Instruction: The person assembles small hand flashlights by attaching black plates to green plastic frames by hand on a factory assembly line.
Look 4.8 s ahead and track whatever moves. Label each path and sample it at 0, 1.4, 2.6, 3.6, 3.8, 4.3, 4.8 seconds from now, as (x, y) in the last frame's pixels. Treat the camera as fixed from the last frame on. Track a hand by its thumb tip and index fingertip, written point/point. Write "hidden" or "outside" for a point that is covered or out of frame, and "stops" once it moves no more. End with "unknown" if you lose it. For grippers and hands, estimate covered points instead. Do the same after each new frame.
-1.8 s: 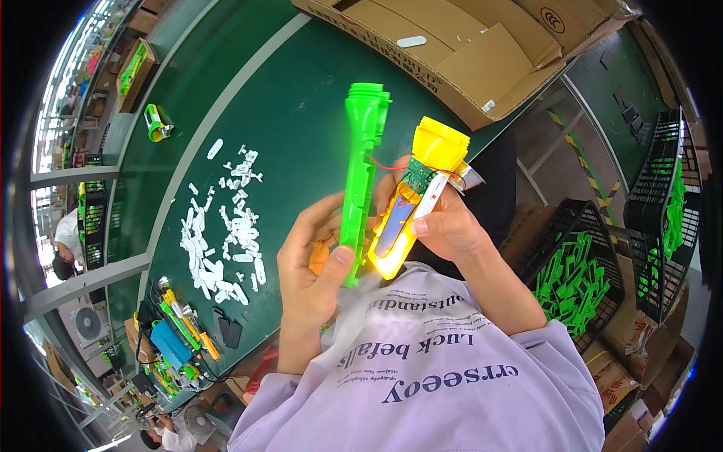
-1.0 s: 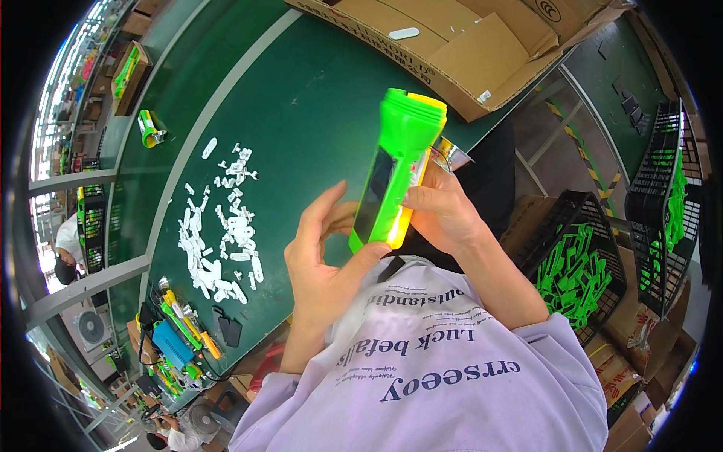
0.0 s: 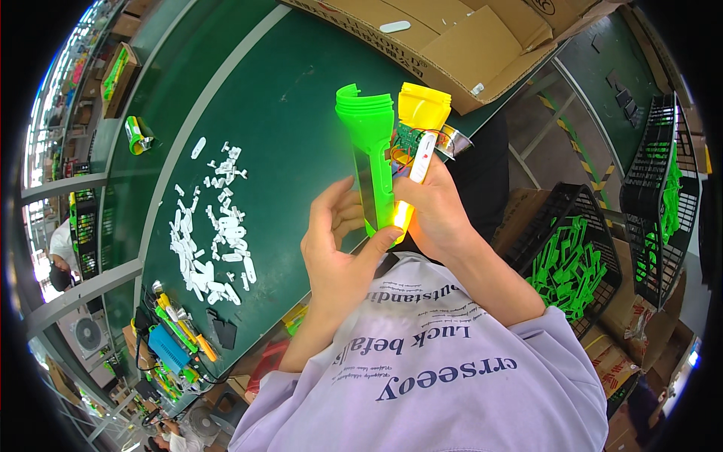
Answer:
green flashlight shell half: (372, 162) (406, 193) (387, 166) (354, 150) (336, 162) (350, 174) (357, 183)
yellow flashlight body with reflector: (416, 158) (430, 199) (412, 167) (336, 154) (320, 165) (333, 177) (335, 188)
left hand: (398, 229)/(350, 180) (395, 251)/(376, 207) (392, 229)/(363, 186) (360, 228)/(342, 220) (298, 247)/(287, 241) (217, 272)/(210, 258) (300, 229)/(279, 202)
right hand: (385, 190)/(382, 143) (456, 127)/(445, 94) (401, 178)/(381, 152) (319, 203)/(319, 141) (315, 204)/(315, 150) (335, 219)/(330, 173) (344, 241)/(333, 182)

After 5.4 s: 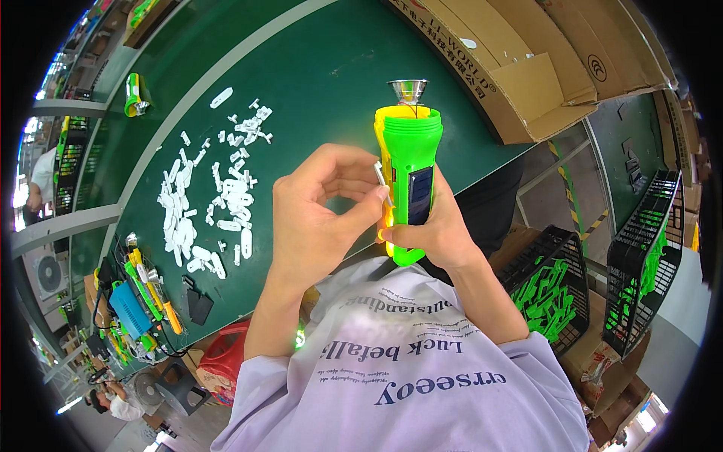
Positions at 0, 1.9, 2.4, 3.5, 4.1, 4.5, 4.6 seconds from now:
green flashlight shell half: (413, 183) hidden (433, 122) (409, 133) (392, 145) stops
yellow flashlight body with reflector: (386, 175) (420, 189) (424, 194) (416, 187) (412, 192) stops
white oblong plastic insert: (382, 181) (439, 173) (449, 185) hidden hidden hidden hidden
small white switch button: hidden hidden (403, 186) (417, 189) (414, 198) stops
left hand: (382, 191)/(375, 166) (264, 144)/(268, 136) (393, 178)/(387, 180) (418, 186)/(406, 152) (414, 195)/(395, 165) (413, 199)/(396, 170) (412, 199)/(394, 170)
right hand: (383, 238)/(385, 163) (449, 202)/(400, 200) (451, 224)/(401, 216) (419, 202)/(421, 177) (415, 209)/(421, 188) stops

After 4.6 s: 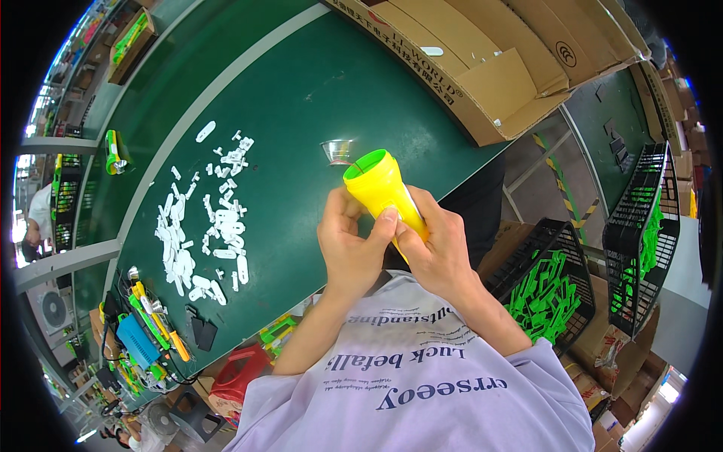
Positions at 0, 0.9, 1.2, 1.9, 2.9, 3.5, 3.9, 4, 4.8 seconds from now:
green flashlight shell half: (365, 165) (383, 204) (241, 84) (157, 74) hidden (163, 69) stops
yellow flashlight body with reflector: (389, 203) (370, 192) (247, 77) (164, 74) hidden (162, 81) stops
green plastic frame: hidden hidden hidden hidden (649, 244) (561, 199) (537, 188) (538, 185) (545, 183)
black rectangular plate: hidden hidden hidden hidden hidden hidden hidden (614, 142) (585, 176)
left hand: (392, 211)/(372, 185) (387, 236)/(357, 206) (234, 91)/(241, 108) (161, 54)/(152, 71) (499, 210)/(497, 207) (532, 185)/(531, 189) (526, 186)/(523, 191) (525, 181)/(521, 187) (533, 181)/(529, 186)
right hand: (394, 223)/(397, 196) (392, 170)/(384, 155) (400, 148)/(390, 115) (551, 212)/(555, 207) (633, 245)/(641, 238) (533, 218)/(538, 213) (612, 140)/(616, 155) (604, 137)/(613, 153) (593, 174)/(593, 160)

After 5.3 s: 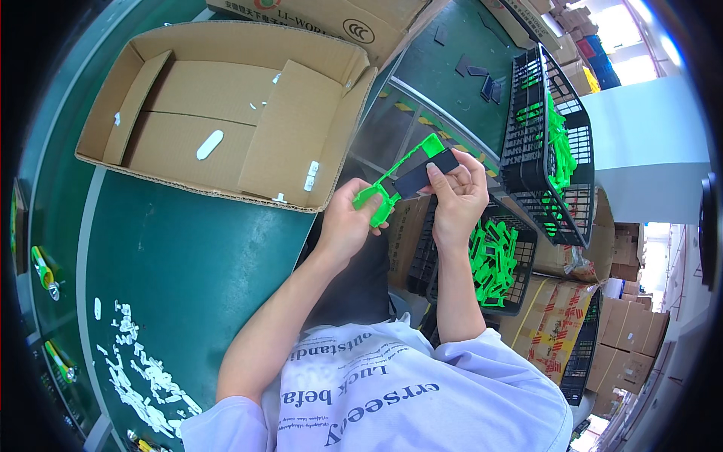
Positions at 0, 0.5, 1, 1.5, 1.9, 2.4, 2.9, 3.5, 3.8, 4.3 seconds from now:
green plastic frame: (401, 179) (401, 188) (401, 203) (410, 188) (406, 185) (405, 188) (417, 208) (413, 214) (413, 213) hidden
black rectangular plate: (425, 173) (417, 180) (415, 178) (435, 176) (419, 183) (413, 184) (425, 207) (419, 213) (420, 212) hidden
left hand: (383, 194)/(381, 199) (390, 190)/(388, 200) (395, 192)/(391, 205) (391, 193)/(391, 202) (384, 190)/(385, 199) (378, 190)/(379, 200) (399, 211)/(387, 215) (397, 214)/(381, 218) (398, 215)/(379, 215) (402, 231)/(384, 216)
right hand: (430, 167)/(449, 151) (427, 171)/(441, 154) (418, 170)/(433, 153) (445, 167)/(467, 159) (424, 178)/(445, 172) (433, 180)/(449, 168) (443, 202)/(462, 204) (439, 210)/(461, 208) (443, 209)/(458, 208) (483, 244)/(478, 250)

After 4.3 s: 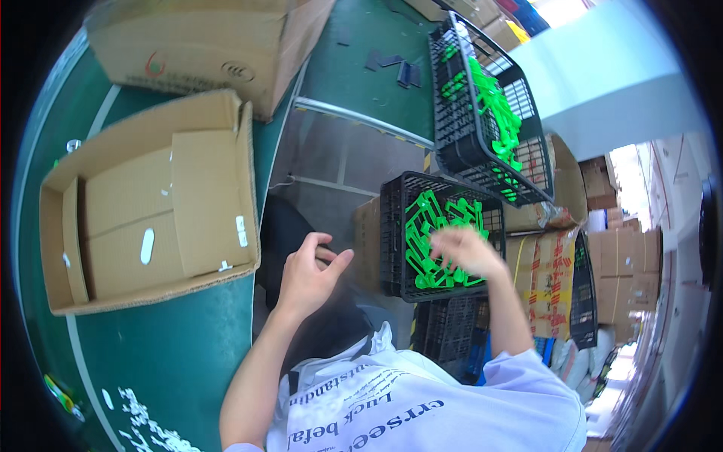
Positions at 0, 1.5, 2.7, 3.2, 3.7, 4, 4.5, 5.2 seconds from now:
black rectangular plate: hidden hidden (345, 177) (346, 187) (342, 195) (343, 194) (339, 209) (352, 202)
left hand: (350, 252)/(330, 241) (316, 232)/(326, 238) (315, 223)/(319, 225) (316, 220)/(319, 227) (314, 218)/(319, 228) (317, 218)/(321, 228) (318, 221)/(319, 226) (323, 224)/(323, 232)
right hand: (442, 236)/(441, 243) (359, 85)/(361, 88) (343, 181)/(351, 150) (345, 186)/(353, 152) (341, 195)/(352, 156) (341, 196)/(353, 158) (333, 216)/(348, 189) (355, 194)/(372, 177)

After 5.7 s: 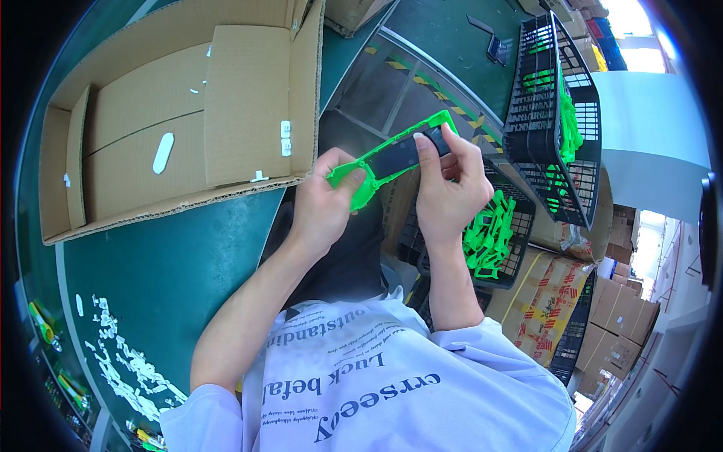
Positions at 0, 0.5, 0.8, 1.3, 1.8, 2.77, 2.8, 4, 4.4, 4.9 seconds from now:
green plastic frame: (391, 158) (400, 175) (411, 188) (398, 192) (399, 197) (459, 263) (458, 256) hidden hidden hidden
black rectangular plate: (407, 153) (409, 171) (418, 188) (406, 192) (407, 197) hidden hidden hidden hidden hidden
black rectangular plate: hidden hidden hidden hidden hidden hidden hidden (568, 48) (551, 137) (597, 121)
green plastic frame: hidden hidden hidden hidden hidden hidden hidden hidden (553, 167) (584, 134)
left hand: (366, 166)/(362, 175) (375, 180)/(372, 184) (390, 196)/(371, 194) (378, 193)/(356, 195) (381, 197)/(356, 200) (390, 215)/(378, 203) (388, 214)/(377, 202) (352, 189)/(342, 186) (353, 193)/(342, 188) (368, 195)/(360, 177)
right hand: (420, 143)/(442, 133) (444, 164)/(460, 155) (442, 188)/(468, 190) (429, 195)/(466, 198) (433, 198)/(447, 195) (452, 266)/(453, 278) (450, 258)/(451, 270) (559, 47)/(555, 56) (556, 140)/(553, 146) (600, 141)/(587, 135)

